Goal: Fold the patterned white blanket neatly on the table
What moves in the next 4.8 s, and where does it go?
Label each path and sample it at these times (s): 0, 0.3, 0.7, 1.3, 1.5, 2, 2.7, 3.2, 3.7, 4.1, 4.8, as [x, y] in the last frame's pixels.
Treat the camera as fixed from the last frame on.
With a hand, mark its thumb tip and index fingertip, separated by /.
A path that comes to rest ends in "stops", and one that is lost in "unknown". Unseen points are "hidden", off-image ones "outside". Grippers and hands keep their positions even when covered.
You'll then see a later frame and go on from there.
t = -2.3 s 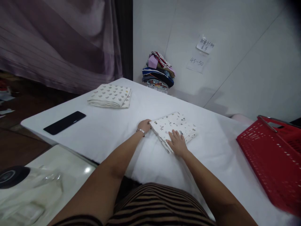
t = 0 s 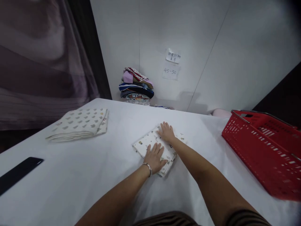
left hand: [167, 161]/[164, 148] [167, 161]/[164, 148] [159, 147]/[157, 140] [146, 155]/[140, 150] [147, 158]/[141, 148] [155, 161]/[154, 149] [154, 157]/[150, 146] [156, 137]/[153, 130] [155, 146]/[152, 137] [152, 152]/[148, 143] [148, 157]/[141, 149]
right hand: [158, 132]/[162, 125] [158, 132]/[161, 126] [176, 136]/[178, 130] [173, 130]/[175, 123] [164, 132]/[166, 125] [162, 143]/[168, 136] [164, 136]/[169, 131] [160, 137]/[165, 131] [160, 146]/[164, 137] [167, 153]/[168, 144] [177, 163]/[179, 151]

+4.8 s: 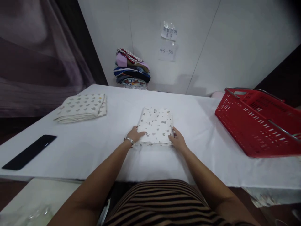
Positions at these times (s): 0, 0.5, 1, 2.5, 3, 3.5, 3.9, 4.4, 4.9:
left hand: [145, 132]/[138, 127] [147, 143]/[148, 140] [148, 138]/[149, 139] [155, 142]/[158, 144] [156, 141]/[156, 142] [156, 142]/[157, 144] [157, 142]/[157, 143] [152, 142]/[153, 141] [157, 141]/[159, 140]
right hand: [170, 136]/[172, 127] [167, 145]/[164, 142] [167, 140]/[165, 141] stops

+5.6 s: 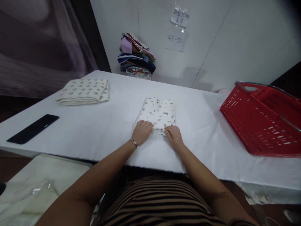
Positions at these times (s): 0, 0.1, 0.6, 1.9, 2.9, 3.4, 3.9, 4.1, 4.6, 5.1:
left hand: [150, 129]/[154, 128] [152, 129]/[154, 130] [152, 130]/[155, 129] [152, 130]/[156, 130] [159, 131]/[158, 128] [147, 129]/[152, 127] [145, 129]/[151, 126] [145, 129]/[151, 126] [151, 129]/[152, 126] [155, 133]/[156, 134]

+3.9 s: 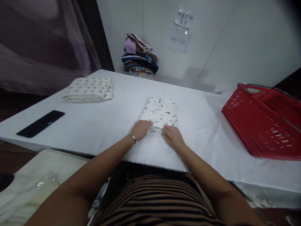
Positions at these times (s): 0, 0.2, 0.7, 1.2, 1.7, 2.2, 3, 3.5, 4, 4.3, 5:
left hand: [147, 127]/[153, 125] [147, 127]/[153, 124] [153, 127]/[154, 124] [157, 131]/[157, 132] [159, 130]/[158, 132] [158, 130]/[158, 133] [161, 130]/[160, 132] [161, 131]/[161, 131] [167, 131]/[167, 130] [167, 132]/[166, 133] [167, 133]/[168, 133]
right hand: [164, 134]/[162, 130] [166, 132]/[163, 129] [167, 130]/[164, 128] [167, 129]/[164, 126] [166, 130]/[163, 128] [166, 129]/[164, 126] [167, 128]/[164, 125] [167, 131]/[164, 124] [173, 131]/[170, 125] stops

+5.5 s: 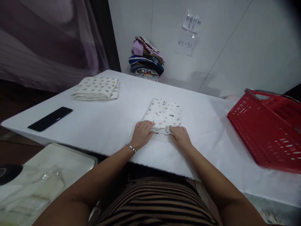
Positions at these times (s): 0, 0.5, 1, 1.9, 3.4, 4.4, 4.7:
left hand: [152, 131]/[155, 125] [150, 130]/[154, 124] [158, 130]/[160, 123] [147, 126]/[151, 123] [144, 125]/[144, 119] [143, 126]/[143, 122] [140, 127]/[144, 121]
right hand: [172, 134]/[169, 127] [169, 133]/[167, 128] [168, 130]/[166, 126] [170, 130]/[165, 127] [172, 135]/[165, 128] [170, 136]/[163, 130] [170, 136]/[163, 132]

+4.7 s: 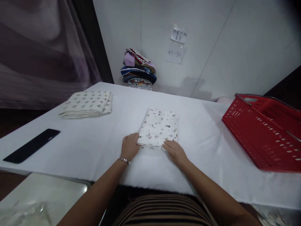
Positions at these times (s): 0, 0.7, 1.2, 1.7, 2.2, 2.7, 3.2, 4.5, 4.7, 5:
folded white blanket with small colorful prints: [159, 127] [160, 127] [159, 128] [159, 129] [159, 130] [159, 130] [159, 128] [159, 129] [156, 131] [154, 133]
left hand: [137, 142]/[140, 135] [147, 142]/[150, 132] [150, 144]/[151, 136] [156, 134]/[154, 126] [159, 122]/[157, 115] [156, 118]/[154, 113] [154, 133]/[152, 125] [149, 125]/[146, 126] [145, 127]/[142, 128] [142, 125]/[138, 125]
right hand: [169, 149]/[162, 146] [169, 153]/[163, 147] [160, 139]/[162, 129] [161, 123]/[166, 116] [160, 116]/[165, 111] [160, 117]/[164, 113] [160, 143]/[161, 133] [170, 124]/[172, 128] [168, 126]/[169, 127] [168, 121]/[168, 121]

